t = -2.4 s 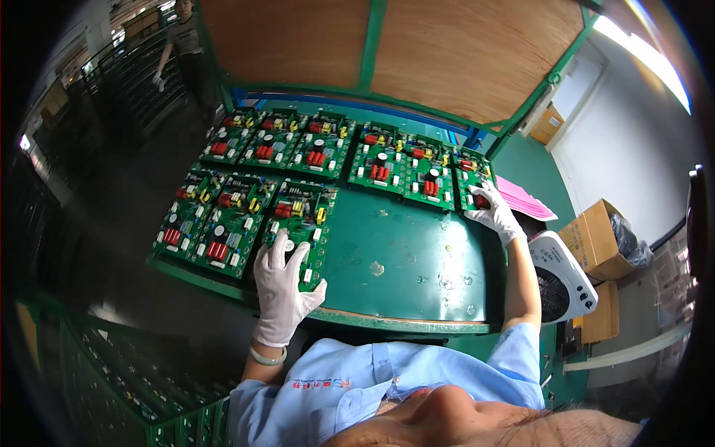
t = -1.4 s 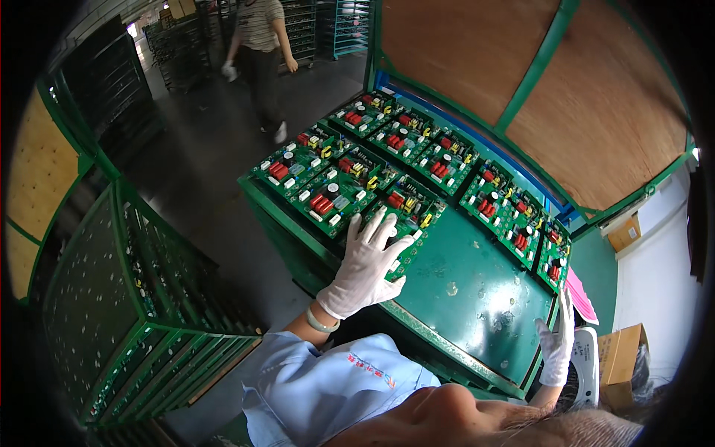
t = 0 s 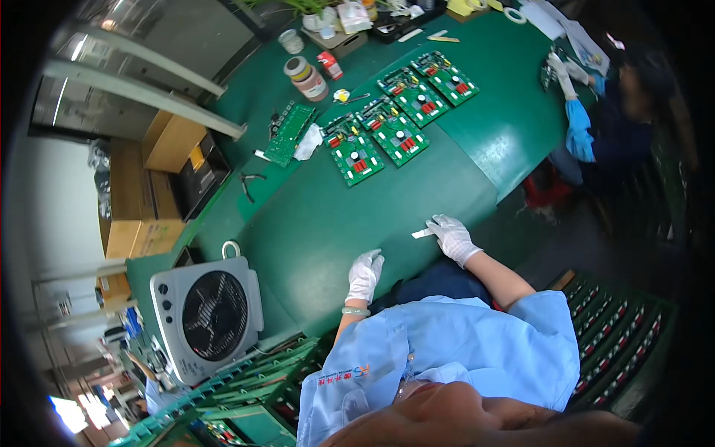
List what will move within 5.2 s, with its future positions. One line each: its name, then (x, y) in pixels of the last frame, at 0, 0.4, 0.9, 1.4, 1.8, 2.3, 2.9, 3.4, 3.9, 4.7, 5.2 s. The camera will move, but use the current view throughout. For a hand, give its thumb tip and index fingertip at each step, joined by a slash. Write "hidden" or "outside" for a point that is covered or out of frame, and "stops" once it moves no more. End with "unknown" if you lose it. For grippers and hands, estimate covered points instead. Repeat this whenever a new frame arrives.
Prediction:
green circuit board with red capacitors: (353, 150) (353, 150) (353, 150) (353, 150) (353, 150) (353, 150) (353, 150) (350, 147) (397, 248) stops
small blade with white taped handle: (422, 234) (414, 218) hidden hidden hidden (493, 224) (471, 222) (452, 200) (441, 205) stops
red plastic stool: hidden hidden (490, 303) (465, 297) (470, 291) hidden hidden hidden hidden hidden hidden
left hand: (382, 259)/(377, 251) (375, 277)/(375, 269) (403, 264)/(407, 239) (383, 276)/(382, 251) (393, 274)/(388, 249) (405, 254)/(404, 238) (373, 186)/(376, 176) (358, 161)/(350, 161) (355, 255)/(357, 246) (356, 266)/(360, 253) (359, 266)/(358, 254)
right hand: (437, 232)/(430, 221) (419, 225)/(416, 222) (475, 262)/(477, 254) (488, 320)/(485, 320) (478, 318)/(477, 320) (492, 225)/(491, 219) (460, 222)/(453, 214) (445, 208)/(439, 203) (437, 211)/(433, 211) (432, 216)/(426, 210) (435, 218)/(428, 209)

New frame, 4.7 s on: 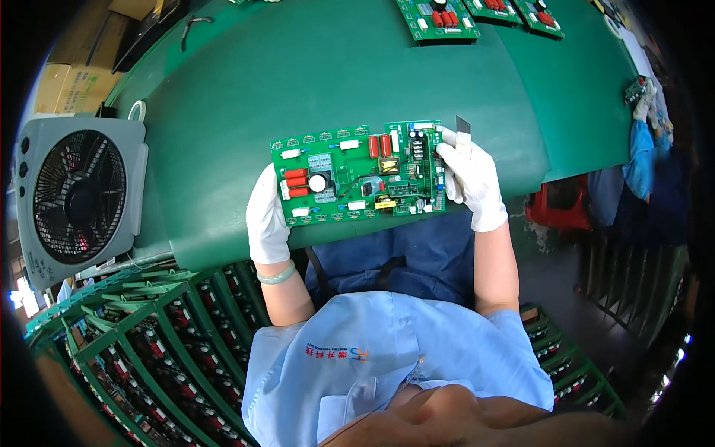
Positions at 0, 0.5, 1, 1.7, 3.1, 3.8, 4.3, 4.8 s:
small blade with white taped handle: (463, 136) (468, 141) (475, 146) (481, 156) (475, 146) (468, 134) (456, 128) (459, 128)
left hand: (268, 179)/(286, 158) (274, 179)/(285, 160) (282, 184)/(284, 163) (279, 182)/(283, 161) (283, 176)/(287, 158) (286, 172)/(289, 158) (283, 179)/(289, 161) (272, 185)/(284, 166)
right hand: (443, 146)/(433, 134) (445, 152)/(437, 135) (447, 159)/(439, 138) (455, 165)/(438, 145) (449, 157)/(438, 137) (444, 147)/(440, 133) (438, 141)/(436, 133) (442, 142)/(439, 132)

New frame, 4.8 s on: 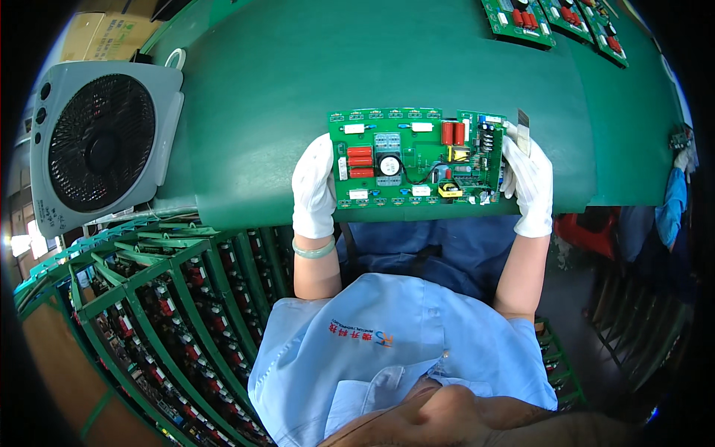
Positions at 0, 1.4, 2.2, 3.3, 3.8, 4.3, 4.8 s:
green circuit board with red capacitors: (416, 159) (424, 167) (415, 168) (423, 153) (427, 156) (458, 151) (465, 152)
small blade with white taped handle: (523, 131) (528, 135) (523, 136) (517, 128) (525, 133) (573, 155) (439, 216)
left hand: (323, 151)/(338, 134) (330, 164)/(348, 146) (323, 168)/(337, 144) (336, 156)/(332, 116) (347, 164)/(346, 122) (395, 181)/(411, 135) (391, 172)/(418, 135)
right hand: (506, 140)/(502, 130) (514, 144)/(508, 131) (507, 147)/(503, 131) (499, 144)/(496, 127) (507, 144)/(500, 123) (555, 155)/(548, 136) (457, 213)/(450, 179)

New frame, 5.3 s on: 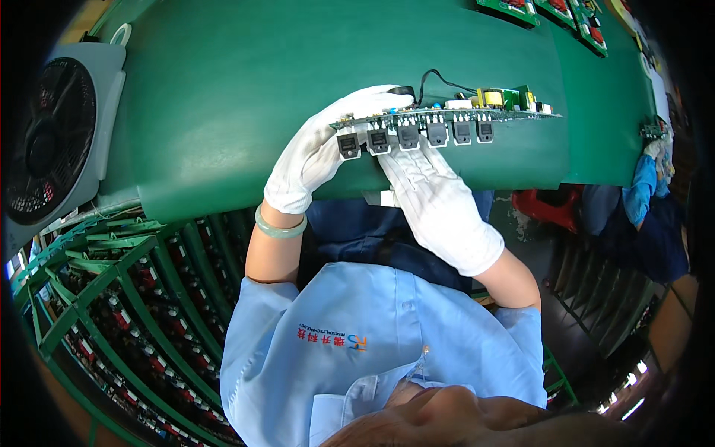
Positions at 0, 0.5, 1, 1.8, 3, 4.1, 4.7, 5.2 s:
green circuit board with red capacitors: (445, 116) (445, 117) (451, 118) (479, 147) (479, 154) (439, 105) (392, 120) (427, 137)
small blade with white taped handle: (382, 198) (343, 200) (438, 229) (498, 188) (480, 183) (448, 227) (511, 173) (471, 194)
left hand: (356, 139)/(398, 103) (351, 132)/(395, 99) (375, 153)/(394, 113) (412, 176)/(419, 140) (395, 179)/(431, 145) (364, 124)/(376, 91) (425, 232)/(426, 190) (348, 155)/(290, 81)
right hand: (405, 197)/(392, 155) (369, 198)/(355, 157) (431, 215)/(432, 174) (493, 196)/(502, 180) (478, 197)/(485, 179) (424, 222)/(430, 191) (480, 165)/(481, 148) (535, 175)/(533, 141)

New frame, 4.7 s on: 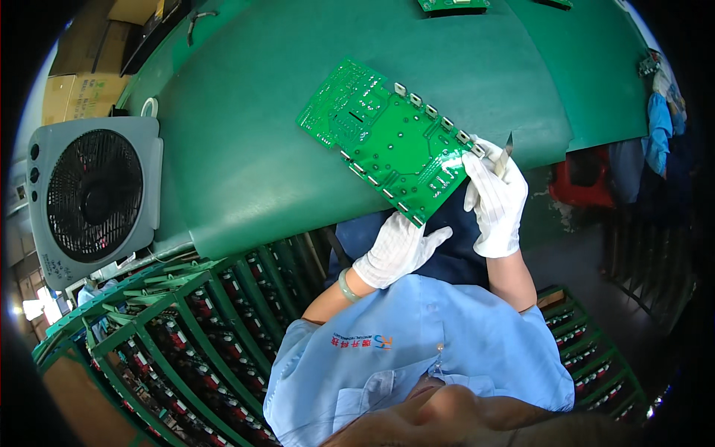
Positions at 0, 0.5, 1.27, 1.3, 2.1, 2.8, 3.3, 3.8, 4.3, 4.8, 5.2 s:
green circuit board with red capacitors: (387, 140) (401, 145) (401, 142) (400, 142) (402, 140) (399, 133) (423, 138) (430, 144) (432, 146) (414, 148) (416, 152)
small blade with white taped handle: (504, 156) (468, 186) (407, 234) (403, 229) (427, 217) (466, 202) (468, 176) (459, 175) (421, 197) (487, 167) (470, 171)
left hand: (446, 235)/(434, 195) (349, 177)/(291, 128) (323, 159)/(326, 119) (321, 158)/(326, 119) (325, 157)/(324, 116) (323, 156)/(314, 118) (384, 176)/(350, 141) (390, 180)/(355, 147) (389, 181)/(359, 147) (363, 188)/(331, 155) (365, 189)/(331, 155)
right hand: (470, 158)/(472, 143) (511, 148)/(495, 116) (421, 222)/(403, 176) (420, 219)/(399, 173) (447, 207)/(430, 167) (474, 188)/(458, 150) (462, 185)/(479, 171) (458, 191)/(465, 176) (424, 211)/(436, 198) (488, 175)/(494, 162) (471, 178)/(477, 169)

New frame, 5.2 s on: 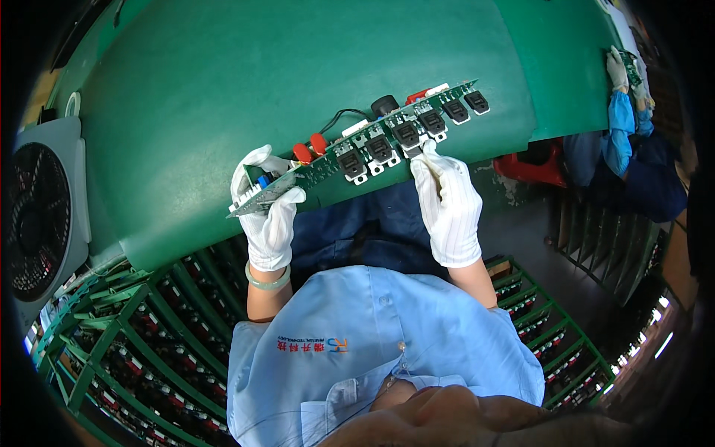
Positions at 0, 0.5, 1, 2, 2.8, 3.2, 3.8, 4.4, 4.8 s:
small blade with white taped handle: (421, 160) (418, 161) (452, 144) (440, 150) (437, 155) (440, 152) (460, 167) (447, 158) (444, 159)
right hand: (422, 168)/(430, 158) (422, 171)/(429, 161) (451, 154)/(459, 142) (438, 161)/(446, 149) (435, 161)/(443, 146) (434, 160)/(440, 148) (451, 170)/(460, 173) (439, 160)/(450, 146) (436, 163)/(445, 151)

